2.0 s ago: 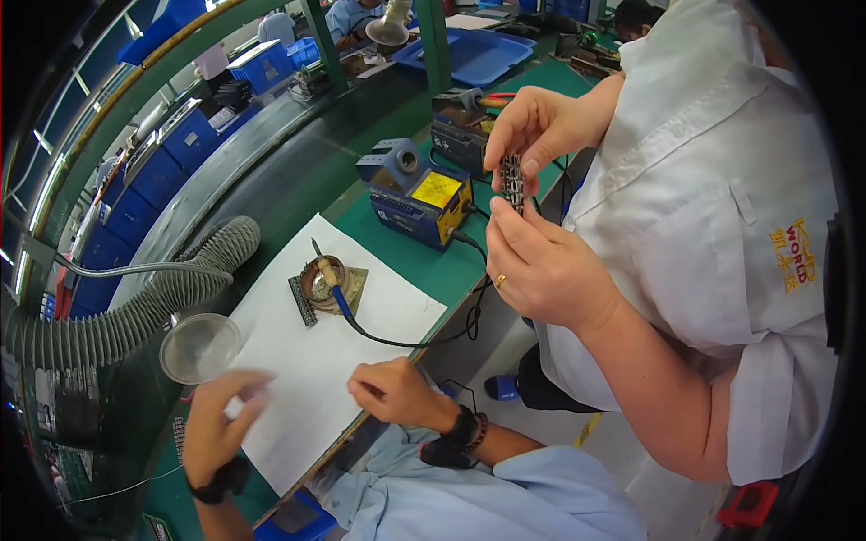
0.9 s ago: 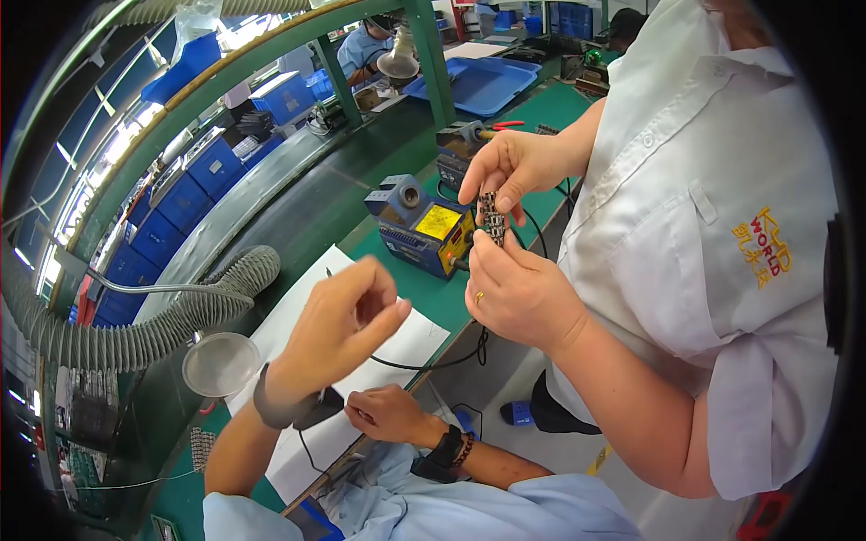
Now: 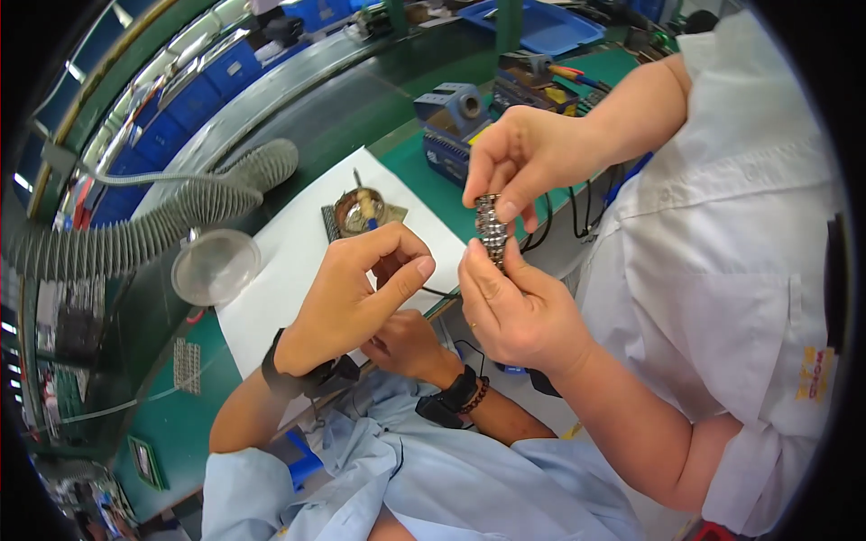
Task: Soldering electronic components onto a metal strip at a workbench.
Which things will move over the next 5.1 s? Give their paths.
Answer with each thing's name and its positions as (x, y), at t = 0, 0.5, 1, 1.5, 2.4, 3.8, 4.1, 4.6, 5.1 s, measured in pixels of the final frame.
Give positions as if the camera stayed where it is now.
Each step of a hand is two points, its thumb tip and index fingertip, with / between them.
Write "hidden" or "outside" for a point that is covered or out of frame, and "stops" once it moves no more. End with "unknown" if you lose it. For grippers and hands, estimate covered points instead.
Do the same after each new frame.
soldering iron with blue and tan handle: (368, 210) (368, 210) (368, 210) (368, 210) (368, 210) (386, 306) (386, 313) (363, 313) (370, 293)
metal strip with components: (491, 233) (491, 233) (491, 233) (334, 325) (340, 326) (341, 338) (341, 337) (317, 333) (305, 329)
left hand: (429, 268)/(420, 271) (240, 360)/(239, 367) (318, 325)/(320, 320) (331, 320)/(325, 312) (328, 327)/(341, 314) (342, 360)/(331, 335) (340, 360)/(334, 335) (322, 356)/(316, 331) (218, 363)/(213, 356)
right hand: (361, 337)/(374, 336) (515, 263)/(503, 239) (358, 366)/(343, 357) (369, 362)/(353, 350) (358, 359)/(347, 349) (352, 364)/(360, 343) (351, 365)/(366, 348) (340, 357)/(346, 342) (346, 339)/(340, 332)

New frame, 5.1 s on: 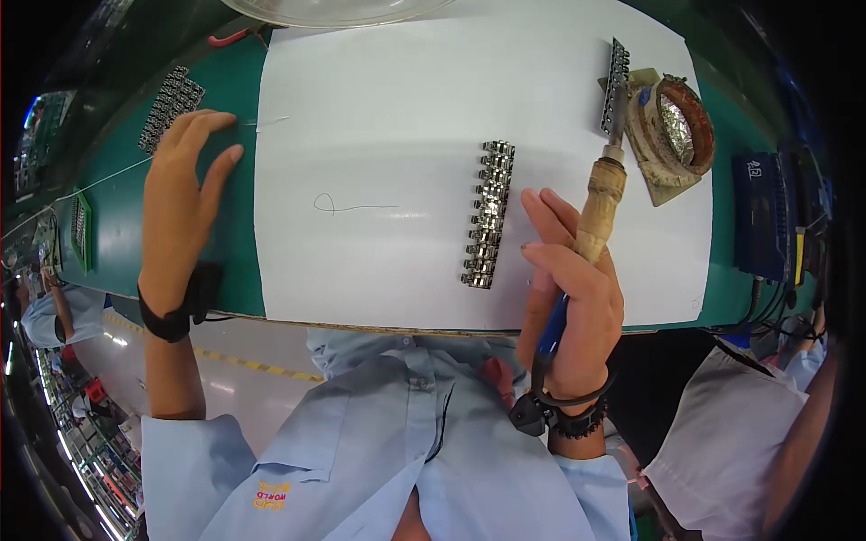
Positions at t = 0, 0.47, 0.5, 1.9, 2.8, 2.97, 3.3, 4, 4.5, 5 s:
soldering iron with blue and tan handle: (597, 219) (580, 230) (559, 232) (586, 303) (722, 280) (725, 274) (654, 256) (621, 320) (681, 263) (634, 299)
thin solder wire: (135, 165) hidden hidden (185, 274) (239, 151) (232, 152) (255, 160) (549, 340) (391, 142) (393, 169)
left hand: (219, 140)/(216, 124) (341, 267)/(338, 263) (360, 282)/(358, 278) (360, 218)/(351, 221) (464, 168)/(458, 162) (460, 162)/(458, 153) (438, 200)/(443, 193) (522, 357)/(520, 345) (414, 166)/(399, 155) (432, 183)/(418, 180)
right hand: (520, 260)/(532, 253) (472, 296)/(505, 265) (452, 308)/(482, 273) (550, 335)/(550, 322) (713, 311)/(732, 280) (725, 306)/(741, 288) (654, 305)/(666, 263) (551, 324)/(566, 322) (661, 342)/(683, 264) (633, 361)/(654, 283)

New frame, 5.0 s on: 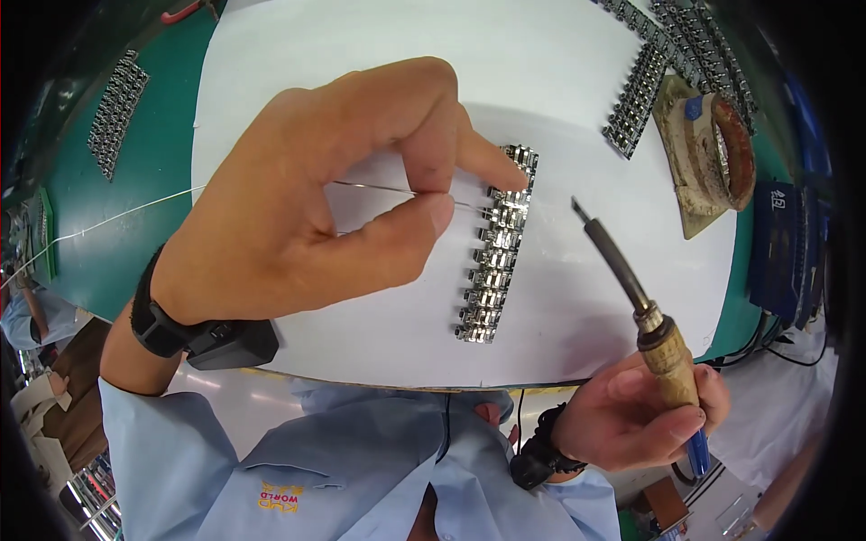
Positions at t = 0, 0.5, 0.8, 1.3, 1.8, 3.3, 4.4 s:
soldering iron with blue and tan handle: (671, 368) (632, 355) (624, 349) (624, 341) (626, 342) (639, 370) (674, 317)
thin solder wire: (365, 187) (369, 181) (368, 179) (381, 185) (384, 191) (382, 211) (400, 232)
left hand: (425, 198)/(406, 195) (429, 193)/(403, 188) (427, 188)/(405, 184) (421, 197)/(400, 194) (427, 201)/(406, 202) (416, 216)/(406, 220) (428, 234)/(425, 237)
right hand: (661, 442)/(696, 349) (644, 423)/(670, 341) (642, 419)/(665, 340) (634, 397)/(674, 345) (640, 393)/(681, 340) (660, 438)/(674, 375) (723, 348)/(716, 307)

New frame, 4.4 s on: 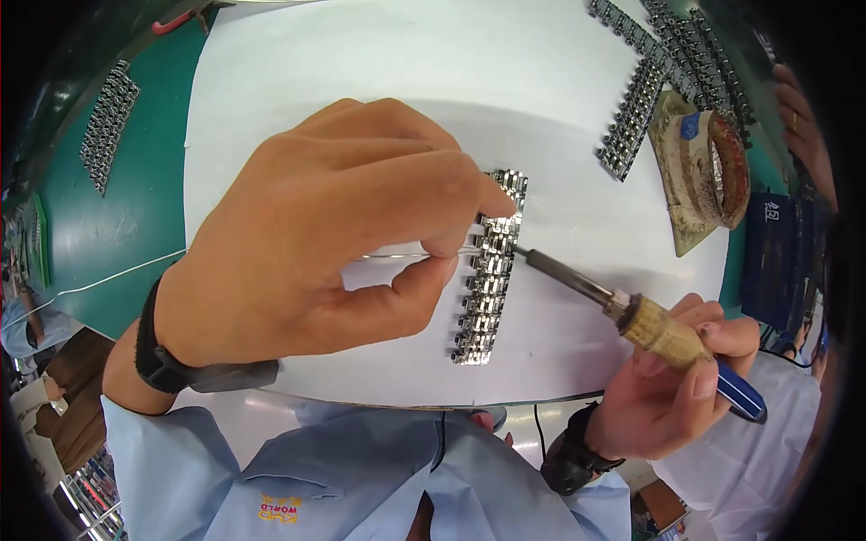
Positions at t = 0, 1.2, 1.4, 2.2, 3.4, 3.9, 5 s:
soldering iron with blue and tan handle: (663, 334) (656, 312) (655, 313) (706, 357) hidden hidden (687, 122)
metal strip with components: (490, 268) (490, 268) (490, 268) (481, 255) (434, 226) (130, 146) (134, 133)
metal strip with components: (631, 119) (631, 119) (631, 119) (631, 119) (631, 119) (631, 119) (622, 62)
thin solder wire: (386, 256) (154, 252) (151, 251) (326, 248) (162, 302) (76, 315) (84, 295)
left hand: (414, 255)/(410, 262) (409, 243)/(414, 247) (407, 239)/(411, 247) (419, 219)/(397, 229) (395, 284)/(353, 261) (124, 185)/(114, 178) (304, 192)/(287, 215)
right hand: (712, 366)/(706, 323) (706, 344)/(701, 303) (705, 347)/(699, 304) (731, 420)/(738, 367) (672, 322)/(676, 281) (657, 288)/(645, 236) (573, 146)/(616, 120)

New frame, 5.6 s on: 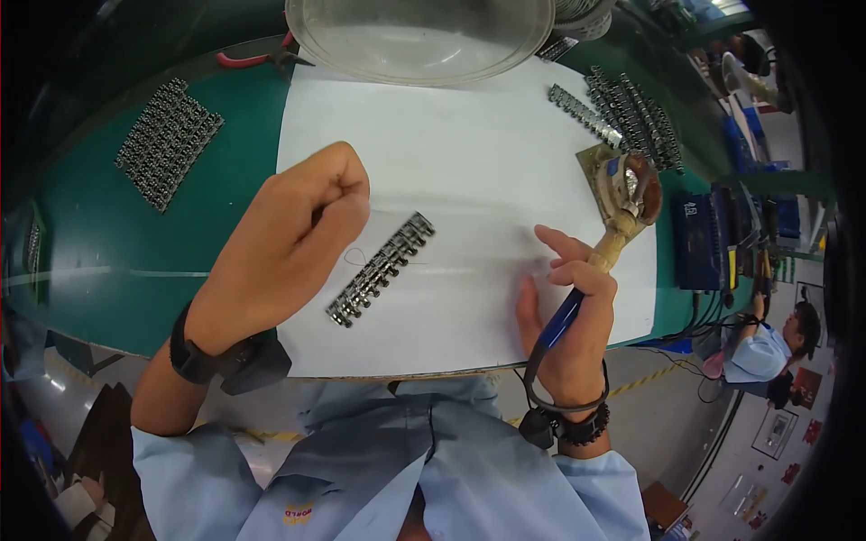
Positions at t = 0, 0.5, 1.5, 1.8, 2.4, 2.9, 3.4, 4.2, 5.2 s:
soldering iron with blue and tan handle: (608, 249) (524, 258) (549, 293) (546, 300) (614, 265) (579, 259) (584, 245) (551, 259) (622, 278)
metal strip with components: (380, 269) (424, 280) (449, 266) (449, 266) (449, 266) (449, 266) (455, 260) (473, 250) (473, 250)
thin solder wire: (169, 275) (385, 294) (454, 319) (193, 309) (475, 277) (221, 256) (408, 144) (441, 300) (415, 205)
left hand: (366, 202)/(349, 212) (392, 292)/(393, 258) (436, 339)/(420, 315) (388, 247)/(379, 250) (461, 256)/(437, 262) (404, 162)/(387, 189) (382, 139)/(383, 162) (446, 306)/(435, 306) (449, 218)/(437, 216)
right hand: (526, 282)/(551, 274) (452, 302)/(483, 296) (469, 334)/(485, 321) (462, 338)/(489, 329) (485, 314)/(528, 305) (460, 317)/(513, 291) (446, 321)/(515, 287) (488, 297)/(518, 265) (584, 323)/(587, 292)

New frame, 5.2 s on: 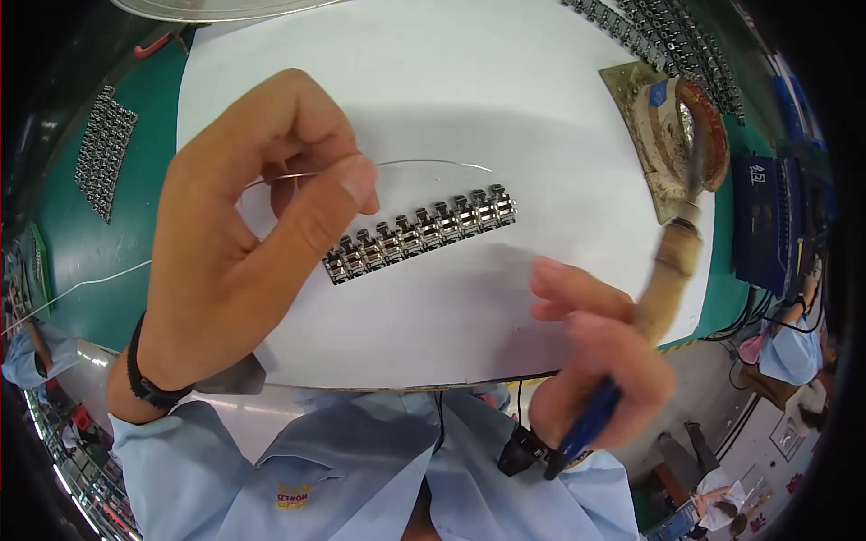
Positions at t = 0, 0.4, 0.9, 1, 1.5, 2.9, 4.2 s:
soldering iron with blue and tan handle: (666, 287) (569, 217) (646, 220) (664, 272) (583, 371) (555, 335) (577, 389)
metal strip with components: (419, 234) (422, 219) (414, 173) stops
thin solder wire: (304, 174) (308, 207) (254, 198) (247, 218) (253, 275) (269, 288) (280, 276)
left hand: (363, 185)/(345, 184) (366, 210)/(346, 202) (295, 205)/(276, 205) (283, 231)/(265, 230) (275, 257)/(262, 263) (320, 258)/(267, 283) (301, 262)/(281, 278)
right hand: (590, 356)/(604, 302) (441, 297)/(465, 270) (530, 313)/(606, 228) (575, 397)/(642, 291) (586, 435)/(644, 368) (588, 386)/(614, 338) (595, 458)/(632, 408)

